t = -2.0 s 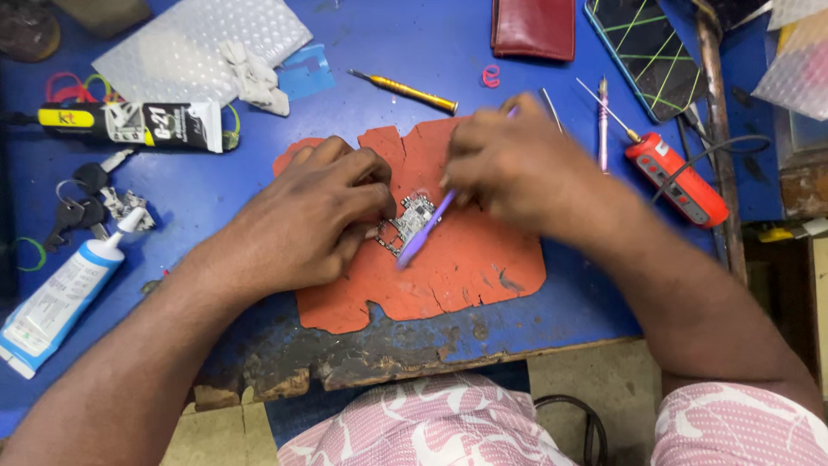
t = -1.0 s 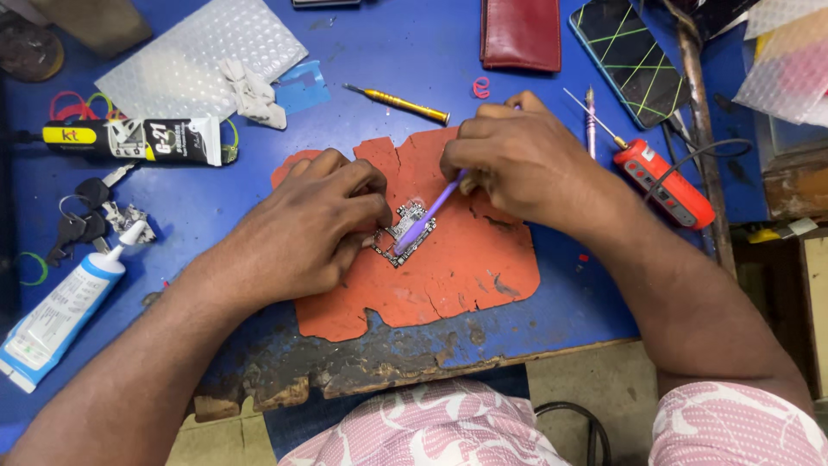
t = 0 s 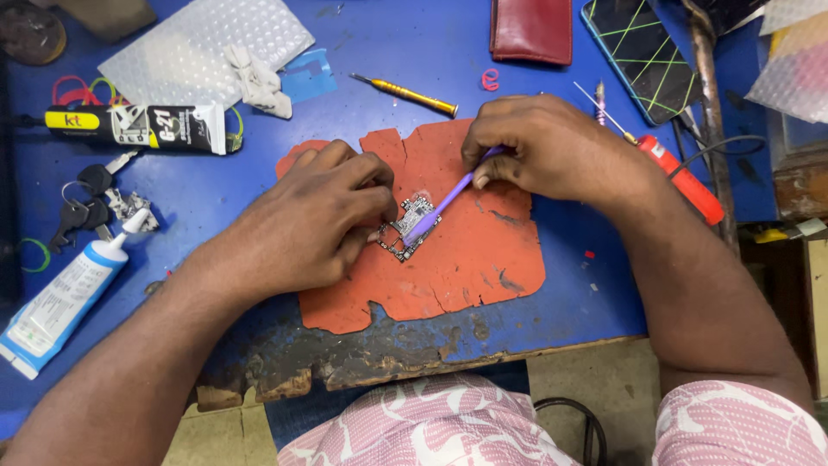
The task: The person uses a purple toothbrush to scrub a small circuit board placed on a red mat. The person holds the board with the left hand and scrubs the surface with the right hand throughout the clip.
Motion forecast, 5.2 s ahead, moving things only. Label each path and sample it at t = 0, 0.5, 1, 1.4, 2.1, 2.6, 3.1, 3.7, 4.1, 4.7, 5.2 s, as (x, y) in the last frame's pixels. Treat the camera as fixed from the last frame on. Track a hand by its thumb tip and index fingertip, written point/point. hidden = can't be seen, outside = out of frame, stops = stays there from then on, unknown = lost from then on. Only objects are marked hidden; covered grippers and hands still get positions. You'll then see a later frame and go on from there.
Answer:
purple toothbrush: (452, 195) (462, 183) (445, 186) (435, 194) (428, 198) (449, 176) (427, 200) (444, 182) (431, 194) (443, 179) (434, 196)
right hand: (484, 178)/(478, 156) (485, 167)/(486, 157) (477, 166)/(479, 158) (470, 173)/(474, 169) (467, 171)/(469, 172) (478, 156)/(478, 151) (468, 175)/(466, 173) (477, 161)/(480, 157) (477, 165)/(473, 168) (474, 155)/(480, 155) (472, 170)/(472, 170)

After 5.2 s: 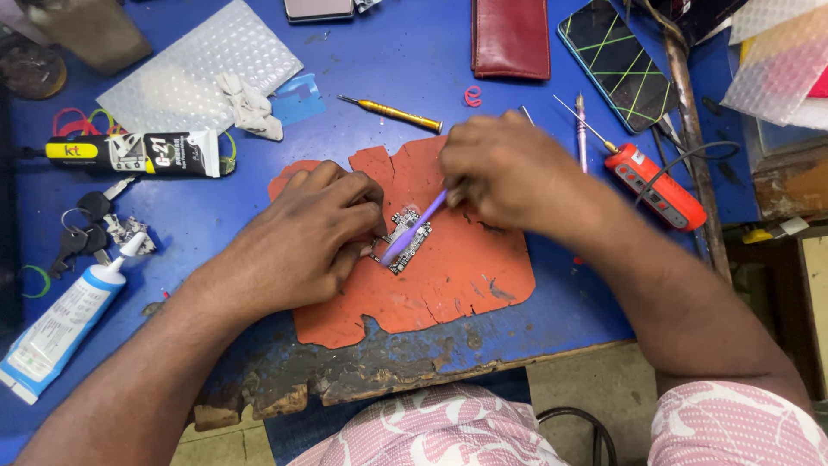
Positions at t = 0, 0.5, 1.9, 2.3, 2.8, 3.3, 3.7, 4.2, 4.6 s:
purple toothbrush: (428, 212) (439, 196) (427, 209) (421, 216) (443, 192) (424, 217) (435, 212) (454, 196) (437, 221)
right hand: (464, 186)/(464, 187) (467, 177)/(471, 175) (462, 187)/(460, 184) (462, 190)/(463, 192) (465, 176)/(471, 168) (465, 199)/(464, 193) (467, 194)/(468, 185) (479, 179)/(481, 171) (477, 198)/(472, 187)

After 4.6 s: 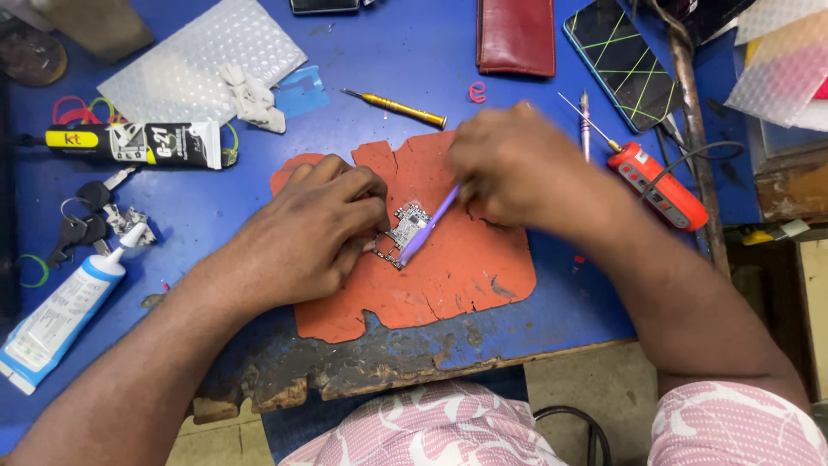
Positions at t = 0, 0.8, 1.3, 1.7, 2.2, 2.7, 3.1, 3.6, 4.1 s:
purple toothbrush: (439, 214) (427, 213) (449, 179) (437, 192) (431, 202) (433, 194) (426, 204) (449, 187) (434, 206)
left hand: (363, 243)/(376, 230) (362, 243)/(377, 229) (361, 243)/(377, 228) (363, 244)/(379, 229) (363, 244)/(377, 229) (362, 247)/(385, 214) (366, 247)/(384, 223) (365, 243)/(383, 230) (361, 242)/(381, 229)
right hand: (479, 191)/(474, 180) (469, 189)/(466, 187) (474, 163)/(476, 157) (468, 174)/(470, 167) (466, 185)/(469, 178) (470, 169)/(471, 166) (467, 177)/(467, 181) (476, 169)/(478, 163) (474, 182)/(473, 179)

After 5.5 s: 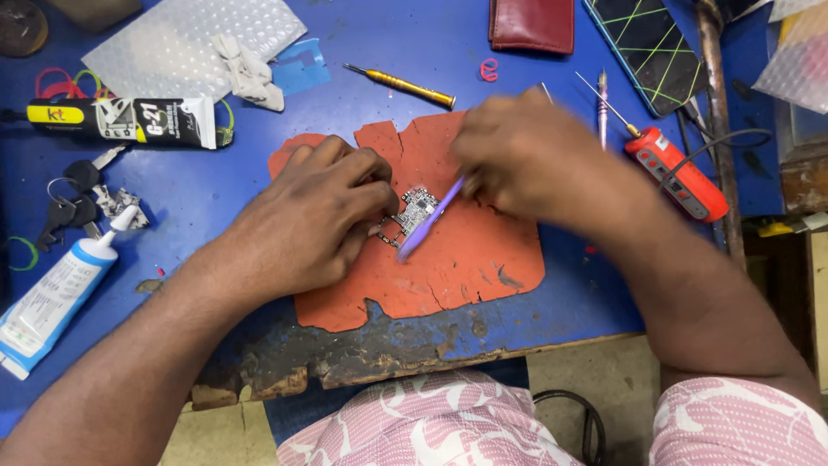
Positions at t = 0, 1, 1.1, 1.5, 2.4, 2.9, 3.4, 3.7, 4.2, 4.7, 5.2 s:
purple toothbrush: (440, 208) (435, 210) (455, 178) (454, 173) (453, 171) (437, 192) (451, 174) (442, 188) (451, 183) (440, 210) (469, 173)
right hand: (482, 183)/(478, 173) (475, 183)/(478, 175) (484, 163)/(485, 149) (485, 154)/(487, 149) (485, 156)/(483, 149) (481, 161)/(478, 158) (488, 151)/(483, 146) (482, 161)/(482, 159) (481, 164)/(484, 151) (482, 182)/(477, 174) (494, 156)/(496, 143)

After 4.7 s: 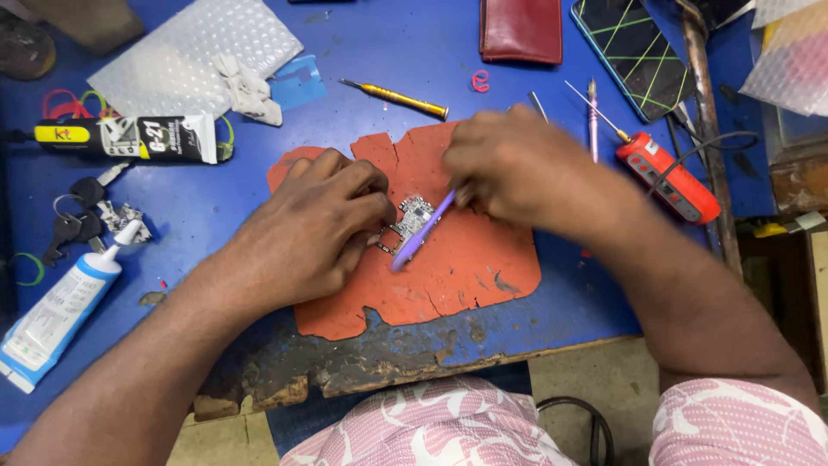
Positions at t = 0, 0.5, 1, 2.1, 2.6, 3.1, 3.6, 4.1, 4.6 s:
purple toothbrush: (436, 216) (464, 180) (433, 217) (437, 227) (466, 192) (438, 231) (480, 131) (478, 126) (439, 228)
left hand: (368, 237)/(384, 222) (368, 237)/(384, 222) (370, 238)/(384, 224) (369, 238)/(382, 226) (370, 239)/(383, 226) (366, 241)/(384, 227) (384, 245)/(387, 223) (397, 268)/(399, 215) (375, 256)/(394, 215)
right hand: (477, 188)/(472, 181) (488, 163)/(490, 150) (474, 192)/(470, 182) (477, 193)/(475, 181) (494, 170)/(495, 155) (483, 196)/(477, 184) (512, 111)/(513, 96) (509, 106)/(514, 87) (477, 194)/(471, 184)

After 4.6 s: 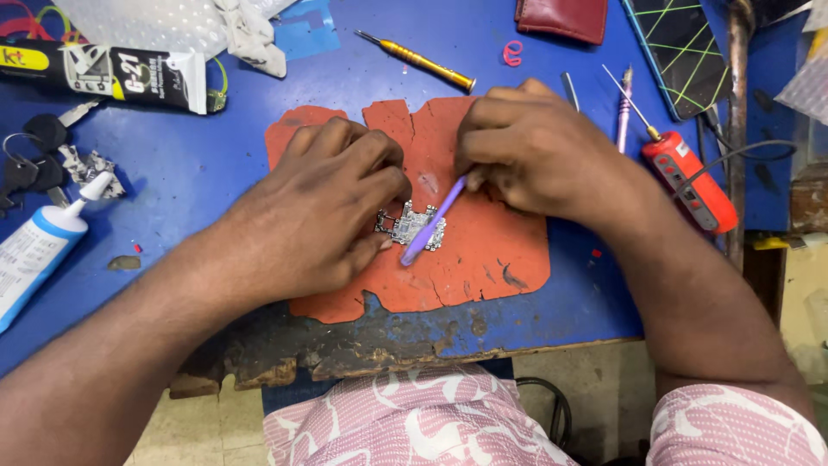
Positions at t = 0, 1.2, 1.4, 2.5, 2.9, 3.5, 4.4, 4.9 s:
purple toothbrush: (441, 211) (433, 202) (450, 179) (435, 203) (446, 197) (445, 211) (456, 210) (467, 193)
left hand: (371, 237)/(395, 194) (362, 227)/(397, 200) (364, 218)/(395, 205) (364, 218)/(397, 205) (366, 220)/(395, 206) (369, 222)/(394, 204) (376, 224)/(392, 208) (377, 226)/(394, 209)
right hand: (484, 179)/(482, 167) (484, 165)/(478, 169) (488, 154)/(482, 157) (487, 177)/(479, 168) (490, 167)/(491, 161) (495, 180)/(492, 171) (498, 179)/(491, 171) (506, 182)/(499, 166)

